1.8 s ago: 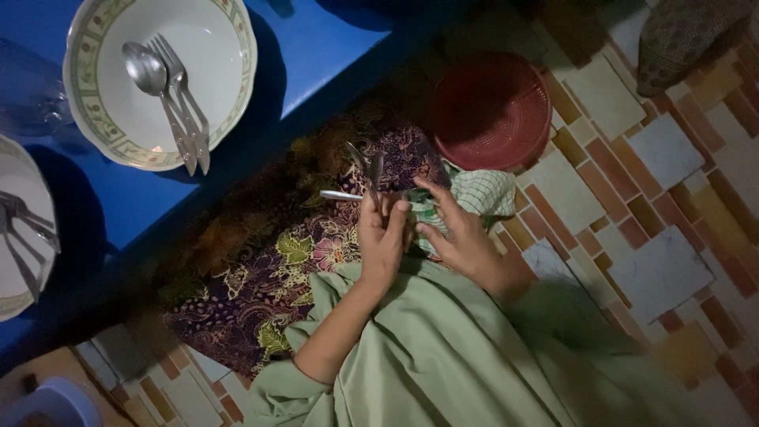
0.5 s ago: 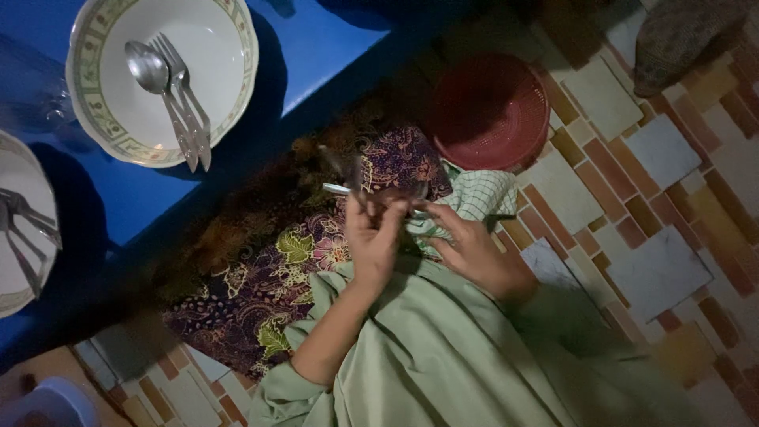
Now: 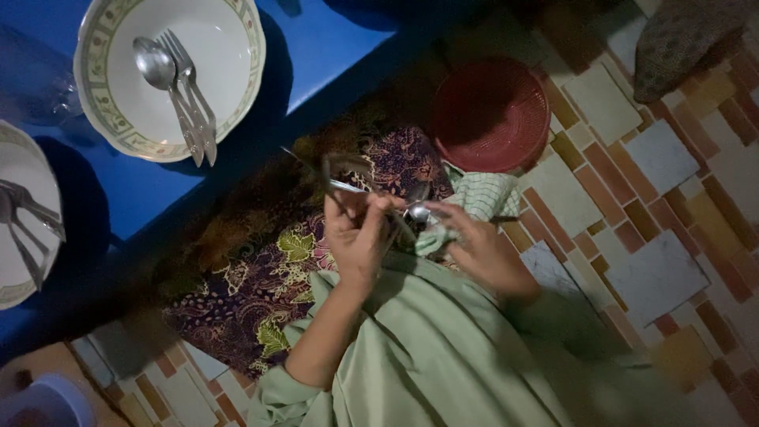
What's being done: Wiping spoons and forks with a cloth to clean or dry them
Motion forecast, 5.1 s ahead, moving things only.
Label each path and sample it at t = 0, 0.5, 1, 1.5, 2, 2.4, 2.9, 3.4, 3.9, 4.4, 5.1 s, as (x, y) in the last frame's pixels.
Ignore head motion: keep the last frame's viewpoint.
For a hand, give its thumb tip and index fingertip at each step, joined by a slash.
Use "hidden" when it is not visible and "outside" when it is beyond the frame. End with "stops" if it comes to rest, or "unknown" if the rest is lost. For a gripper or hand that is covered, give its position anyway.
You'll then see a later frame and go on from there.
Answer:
green and white checked cloth: (477, 199) (478, 201) (472, 197) (470, 199) (481, 197) (504, 186) (496, 205) (474, 202) (485, 196) (468, 200) (465, 192)
bunch of metal spoons: (353, 190) (440, 201) (435, 200) (393, 186) (392, 185) (391, 178) (442, 213) (439, 219) (427, 190) (429, 187) (435, 203)
left hand: (380, 201)/(366, 193) (445, 231)/(429, 221) (430, 231)/(417, 213) (393, 218)/(376, 203) (391, 213)/(374, 202) (396, 203)/(375, 202) (437, 219)/(442, 241) (440, 221)/(453, 238) (426, 212)/(426, 211) (438, 218)/(444, 200) (445, 228)/(448, 222)
right hand: (447, 242)/(430, 203) (450, 211)/(456, 186) (477, 193)/(470, 165) (441, 192)/(440, 178) (501, 166)/(494, 161) (540, 155)/(530, 151) (535, 188)/(523, 175) (457, 215)/(458, 188) (489, 203)/(489, 170) (460, 229)/(462, 180) (447, 214)/(453, 177)

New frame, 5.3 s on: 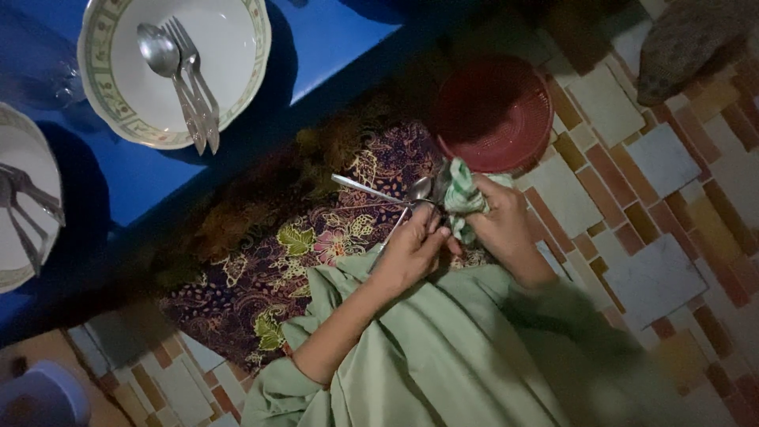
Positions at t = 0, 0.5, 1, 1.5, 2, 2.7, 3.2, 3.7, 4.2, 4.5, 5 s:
green and white checked cloth: (465, 193) (466, 170) (472, 170) (471, 170) (463, 176) (470, 176) (501, 163) (473, 183) (487, 178) (474, 186) (475, 194)
bunch of metal spoons: (436, 199) (434, 192) (439, 192) (431, 188) (426, 188) (429, 187) (451, 194) (442, 187) (447, 190) (443, 190) (406, 200)
left hand: (446, 228)/(435, 232) (441, 224)/(445, 216) (449, 225)/(438, 231) (442, 220)/(438, 222) (436, 217)/(439, 208) (443, 217)/(445, 196) (443, 219)/(441, 212) (442, 215)/(444, 198) (445, 219)/(445, 207) (446, 217)/(446, 202) (426, 211)/(424, 198)
right hand: (456, 205)/(453, 185) (454, 189)/(460, 182) (475, 188)/(473, 183) (467, 187)/(463, 190) (457, 192)/(456, 204) (464, 186)/(454, 197) (497, 167)/(480, 167) (466, 184)/(454, 194) (481, 178)/(470, 187) (467, 189)/(459, 200) (453, 210)/(447, 214)

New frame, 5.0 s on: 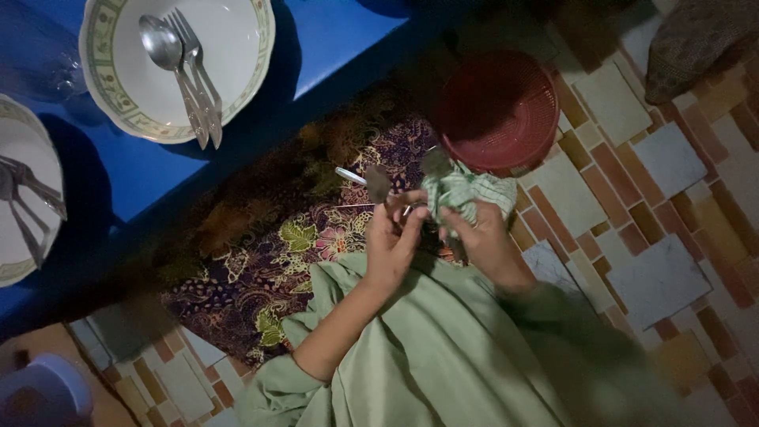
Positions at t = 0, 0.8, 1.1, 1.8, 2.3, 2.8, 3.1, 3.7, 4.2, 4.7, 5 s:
green and white checked cloth: (470, 193) (472, 206) (476, 214) (469, 211) (467, 204) (465, 212) (467, 210) (467, 205) (487, 189) (472, 197) (483, 189)
bunch of metal spoons: (401, 199) (357, 201) (336, 198) (315, 200) (386, 208) (321, 198) (320, 196) (445, 225) stops
left hand: (420, 211)/(419, 198) (392, 199)/(372, 213) (375, 193)/(351, 208) (355, 193)/(331, 209) (414, 217)/(393, 223) (366, 198)/(344, 213) (363, 200)/(346, 217) (436, 243)/(429, 234) (433, 245)/(426, 239) (435, 249)/(433, 242) (434, 246)/(426, 242)
right hand: (447, 210)/(442, 213) (428, 234)/(431, 239) (434, 254)/(447, 262) (423, 252)/(430, 259) (425, 234)/(421, 238) (416, 257)/(418, 262) (423, 251)/(419, 255) (458, 206)/(446, 205) (478, 184)/(474, 178) (461, 194)/(461, 193) (472, 182)/(472, 180)

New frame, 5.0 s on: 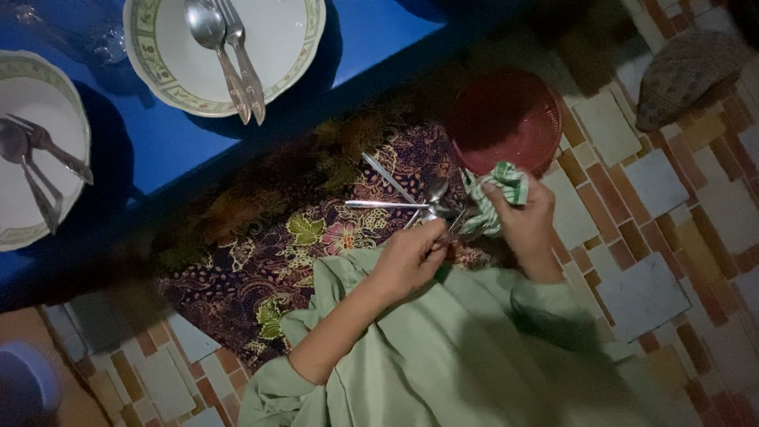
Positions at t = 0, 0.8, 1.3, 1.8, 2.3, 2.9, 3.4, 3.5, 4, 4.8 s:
green and white checked cloth: (496, 195) (482, 201) (477, 201) (483, 202) (476, 210) (482, 207) (471, 208) (476, 207) (479, 204) (473, 210)
bunch of metal spoons: (458, 223) (456, 227) (453, 227) (456, 222) (451, 222) (454, 222) (445, 217) (451, 221) (449, 222) (434, 209)
left hand: (444, 246)/(437, 242) (449, 250)/(440, 242) (444, 246)/(434, 242) (445, 241)/(434, 235) (440, 242)/(429, 236) (441, 244)/(432, 237) (437, 241)/(428, 237) (440, 243)/(432, 237) (435, 241)/(423, 238) (421, 224)/(403, 221)
right hand: (485, 186)/(485, 185) (487, 185)/(488, 198) (467, 194)/(469, 199) (485, 185)/(485, 196) (467, 198)/(460, 202) (478, 192)/(480, 193) (460, 205)/(462, 206) (469, 194)/(465, 200) (475, 187)/(477, 191) (466, 188)/(469, 187)

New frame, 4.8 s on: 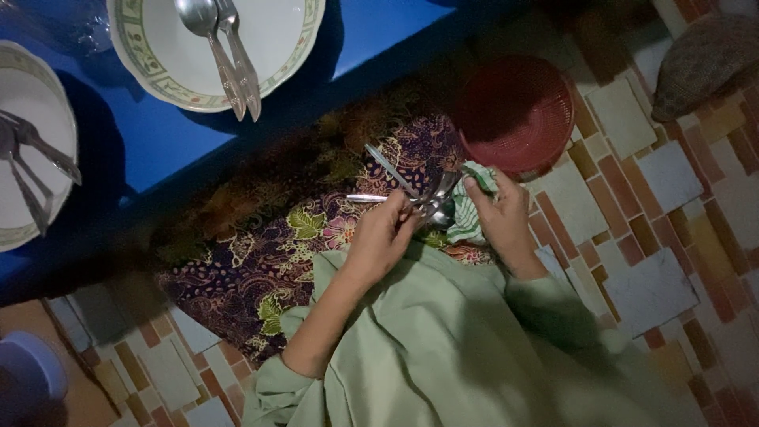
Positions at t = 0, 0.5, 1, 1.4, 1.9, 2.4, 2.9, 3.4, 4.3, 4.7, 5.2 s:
green and white checked cloth: (471, 202) (469, 200) (466, 200) (470, 199) (468, 195) (528, 195) (468, 209) (526, 192) (471, 189) (533, 159) (498, 197)
bunch of metal spoons: (432, 202) (432, 199) (430, 199) (429, 198) (414, 190) (437, 190) (457, 233) (464, 209) (456, 217) (443, 211) (449, 209)
left hand: (418, 216)/(400, 214) (415, 215)/(401, 212) (413, 215)/(401, 212) (412, 216)/(400, 213) (413, 207)/(397, 211) (434, 216)/(438, 224) (455, 246)/(452, 243) (447, 228)/(455, 235) (450, 237)/(454, 243) (434, 217)/(443, 223) (439, 227)/(444, 213)
right hand: (464, 179)/(467, 179) (461, 181)/(465, 173) (459, 180)/(458, 171) (465, 174)/(467, 167) (469, 170)/(466, 162) (568, 172)/(556, 163) (472, 199)/(476, 189) (571, 151)/(566, 179) (461, 199)/(466, 182) (550, 155)/(521, 148) (472, 190)/(471, 172)

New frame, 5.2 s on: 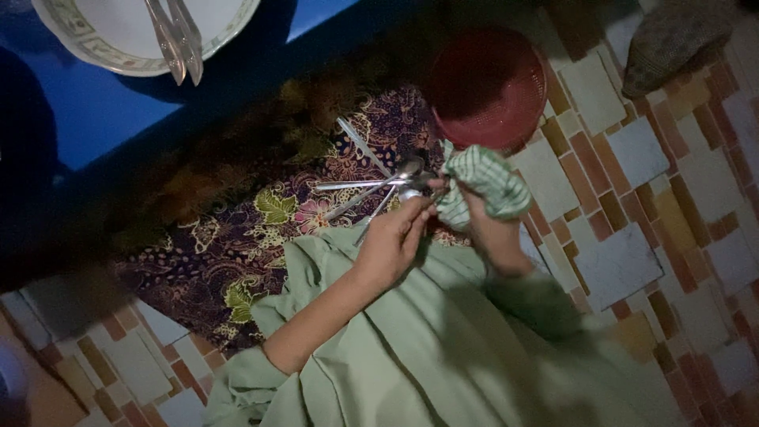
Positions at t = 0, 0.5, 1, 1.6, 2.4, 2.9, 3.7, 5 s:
green and white checked cloth: (483, 184) (487, 180) (486, 186) (493, 160) (527, 164) (488, 182) (559, 153) (574, 164)
bunch of metal spoons: (435, 197) (440, 202) (436, 201) (447, 188) (444, 184) (448, 190) (443, 174) (474, 114)
left hand: (425, 216)/(430, 202) (429, 220)/(438, 206) (429, 220)/(436, 209) (429, 215)/(435, 215) (428, 214)/(436, 211) (435, 219)/(442, 210) (428, 206)/(435, 204) (475, 172)/(458, 158)
right hand: (457, 177)/(456, 158) (455, 177)/(445, 160) (451, 182)/(435, 164) (482, 171)/(482, 150) (561, 164)/(555, 146) (462, 188)/(490, 129) (589, 149)/(602, 153) (616, 163)/(620, 143)

